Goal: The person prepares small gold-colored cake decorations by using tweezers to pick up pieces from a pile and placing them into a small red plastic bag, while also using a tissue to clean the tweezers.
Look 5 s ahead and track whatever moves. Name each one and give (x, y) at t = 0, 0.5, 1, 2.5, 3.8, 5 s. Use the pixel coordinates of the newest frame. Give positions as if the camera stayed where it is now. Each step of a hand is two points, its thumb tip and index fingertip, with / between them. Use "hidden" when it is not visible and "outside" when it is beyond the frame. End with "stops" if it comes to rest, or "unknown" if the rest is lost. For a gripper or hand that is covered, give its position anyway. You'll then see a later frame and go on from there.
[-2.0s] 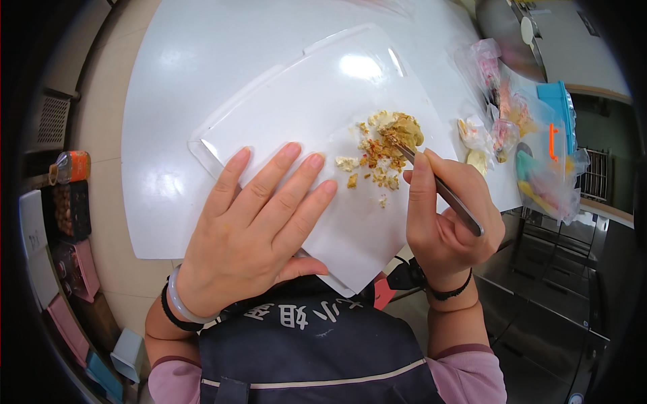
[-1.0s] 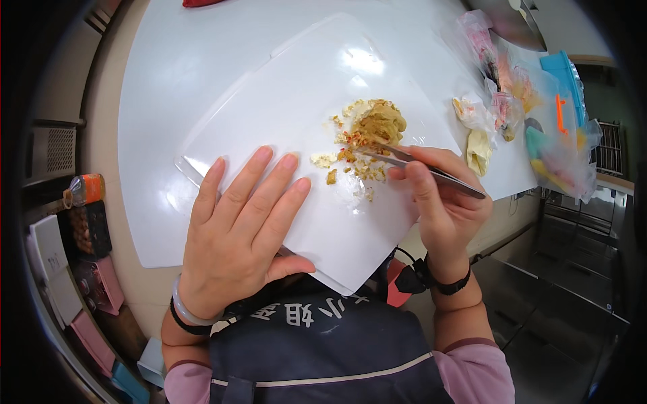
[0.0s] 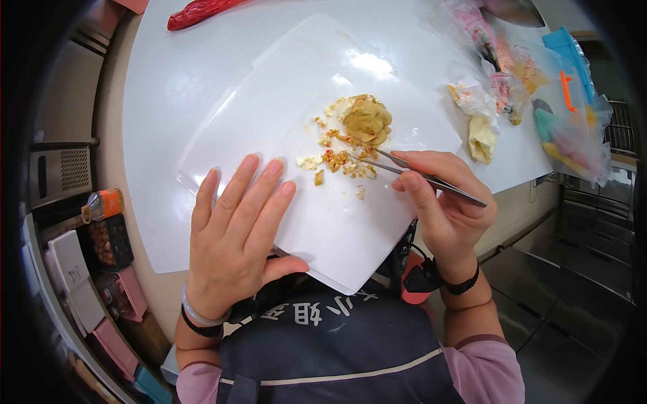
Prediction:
metal tweezers: (425, 178) (406, 179) (400, 172) (446, 174) (427, 178) (422, 194)
red and clear plastic bag: (207, 10) (207, 10) (207, 10) (162, 99) (210, 155) (210, 155)
left hand: (314, 264)/(280, 183) (314, 265)/(278, 184) (268, 264)/(237, 162) (152, 85)/(169, 60) (178, 203)/(164, 157) (167, 212)/(158, 166)
right hand: (403, 177)/(410, 156) (396, 182)/(397, 160) (386, 178)/(390, 159) (431, 166)/(441, 154) (405, 167)/(417, 156) (406, 184)/(415, 172)

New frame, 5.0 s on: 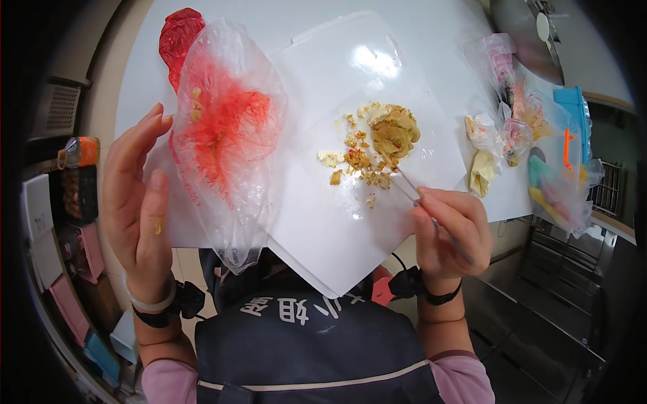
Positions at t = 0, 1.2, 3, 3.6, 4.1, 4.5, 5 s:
metal tweezers: (430, 214) (435, 212) (445, 215) (446, 201) (435, 204) (436, 207) (431, 201)
left hand: (154, 178)/(156, 121) (145, 179)/(154, 125) (137, 179)/(145, 121) stops
right hand: (415, 201)/(430, 193) (420, 201)/(432, 191) (431, 216)/(446, 200) (435, 203)/(446, 189) (427, 206)/(437, 193) (424, 209)/(437, 194) (421, 199)/(434, 186)

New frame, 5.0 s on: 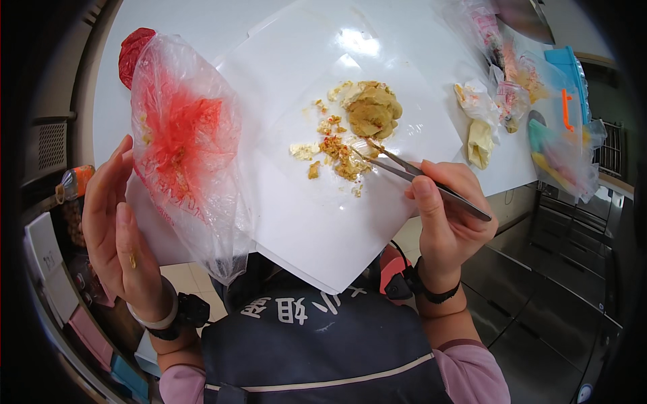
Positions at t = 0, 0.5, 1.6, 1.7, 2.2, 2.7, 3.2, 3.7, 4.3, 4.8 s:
metal tweezers: (425, 182) (430, 184) (412, 204) (415, 198) (420, 179) (353, 161) (355, 98) (385, 61) (343, 62) (354, 101)
red and clear plastic bag: (182, 139) (182, 139) (182, 139) (187, 137) (186, 136) (204, 113) (224, 88) (228, 73) (207, 92) (204, 131)
clump of gold crumbs: (349, 166) (349, 166) (349, 166) (348, 163) (346, 153) (214, 158) (224, 121) (269, 67) (239, 90) (220, 141)
left hand: (116, 210)/(114, 152) (117, 210)/(113, 153) (139, 192)/(133, 118) (140, 182)/(137, 105) (136, 164)/(153, 90) (159, 160)/(180, 158) (188, 156)/(203, 144) (182, 111)/(203, 101) (159, 113)/(190, 100) (127, 159)/(174, 74)
right hand: (414, 181)/(426, 165) (417, 187)/(430, 169) (394, 207)/(411, 187) (393, 198)/(408, 181) (404, 178)/(411, 162) (330, 167)/(338, 129) (337, 95)/(338, 61) (378, 53)/(374, 36) (316, 61)/(320, 42) (308, 101)/(311, 70)

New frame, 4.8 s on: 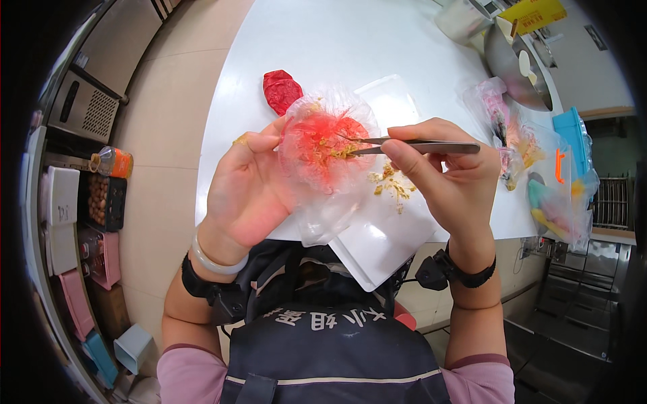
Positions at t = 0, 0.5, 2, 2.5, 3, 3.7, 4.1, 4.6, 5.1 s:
metal tweezers: (412, 147) (404, 148) (466, 199) (426, 202) (417, 212) (434, 198) (374, 191) (369, 213) (455, 217)
red and clear plastic bag: (321, 146) (319, 147) (298, 137) (278, 144) (278, 146) (286, 146) (306, 144) (306, 136) (284, 131)
clump of gold crumbs: (340, 153) (327, 144) (290, 132) (262, 146) (261, 149) (277, 151) hidden hidden hidden
clump of gold crumbs: hidden hidden (386, 173) (386, 173) (383, 174) (389, 158) (309, 142) hidden hidden
left hand: (279, 139)/(318, 106) (302, 167)/(318, 149) (275, 160)/(296, 147) (234, 170)/(269, 150) (234, 169)/(266, 149) (253, 169)/(277, 146) (295, 166)/(314, 139) (304, 161)/(314, 145) (268, 165)/(275, 144)
right hand: (394, 144)/(396, 130) (377, 148)/(383, 131) (457, 206)/(467, 190) (418, 203)/(428, 190) (408, 212)/(417, 198) (421, 201)/(435, 188) (355, 191)/(369, 165) (366, 228)/(372, 206) (448, 220)/(460, 210)

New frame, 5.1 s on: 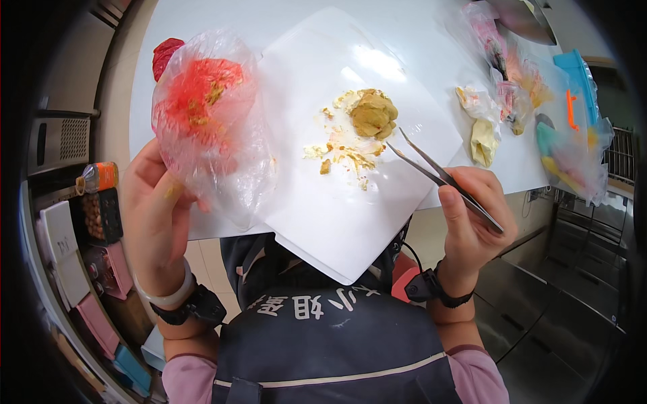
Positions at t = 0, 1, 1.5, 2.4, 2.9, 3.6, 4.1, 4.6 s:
metal tweezers: (447, 182) (525, 167) (492, 289) (391, 265) (371, 259) (400, 213) (333, 262) (410, 286)
red and clear plastic bag: (207, 109) (198, 119) stops
stained white tissue: (477, 103) (477, 103) (361, 201) (306, 157) (274, 137) (243, 127) (234, 177) (231, 210)
left hand: (186, 160)/(194, 130) (279, 382)/(253, 323) (394, 272)/(404, 264) (323, 265)/(274, 148) (278, 250)/(183, 134) (277, 225)/(256, 171) (254, 240)/(240, 182) (230, 256)/(200, 214)
right hand: (438, 186)/(454, 172) (537, 169)/(523, 147) (516, 289)/(501, 273) (394, 279)/(391, 249) (410, 277)/(361, 245) (442, 247)/(368, 222) (333, 262)/(340, 240) (390, 299)/(412, 261)

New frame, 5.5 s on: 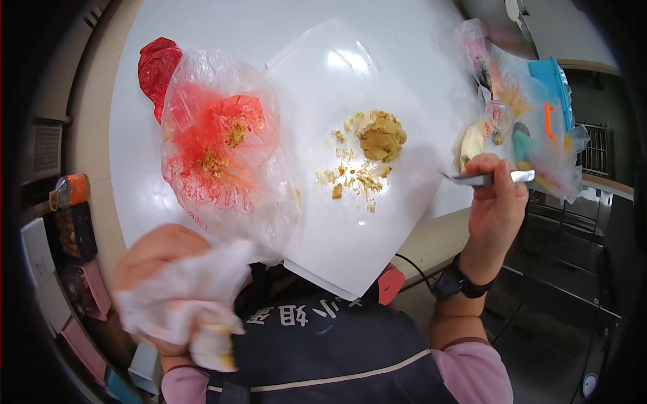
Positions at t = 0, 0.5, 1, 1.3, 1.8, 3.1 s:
metal tweezers: (487, 179) (500, 106) (492, 188) (487, 190) (483, 179) (416, 64)
red and clear plastic bag: (217, 141) (217, 141) (217, 141) (217, 141) (170, 61) (222, 1)
stained white tissue: (190, 301) (154, 270) (197, 164) (213, 171) (109, 81) (284, 247)
left hand: (183, 284)/(170, 243) (149, 268)/(131, 230) (158, 172)/(183, 139) (167, 155)/(222, 128) (91, 74)/(126, 47) (278, 238)/(285, 212)
right hand: (502, 163)/(480, 158) (499, 77)/(463, 64) (532, 123)/(479, 151) (531, 143)/(483, 167) (525, 165)/(484, 161) (417, 53)/(406, 58)

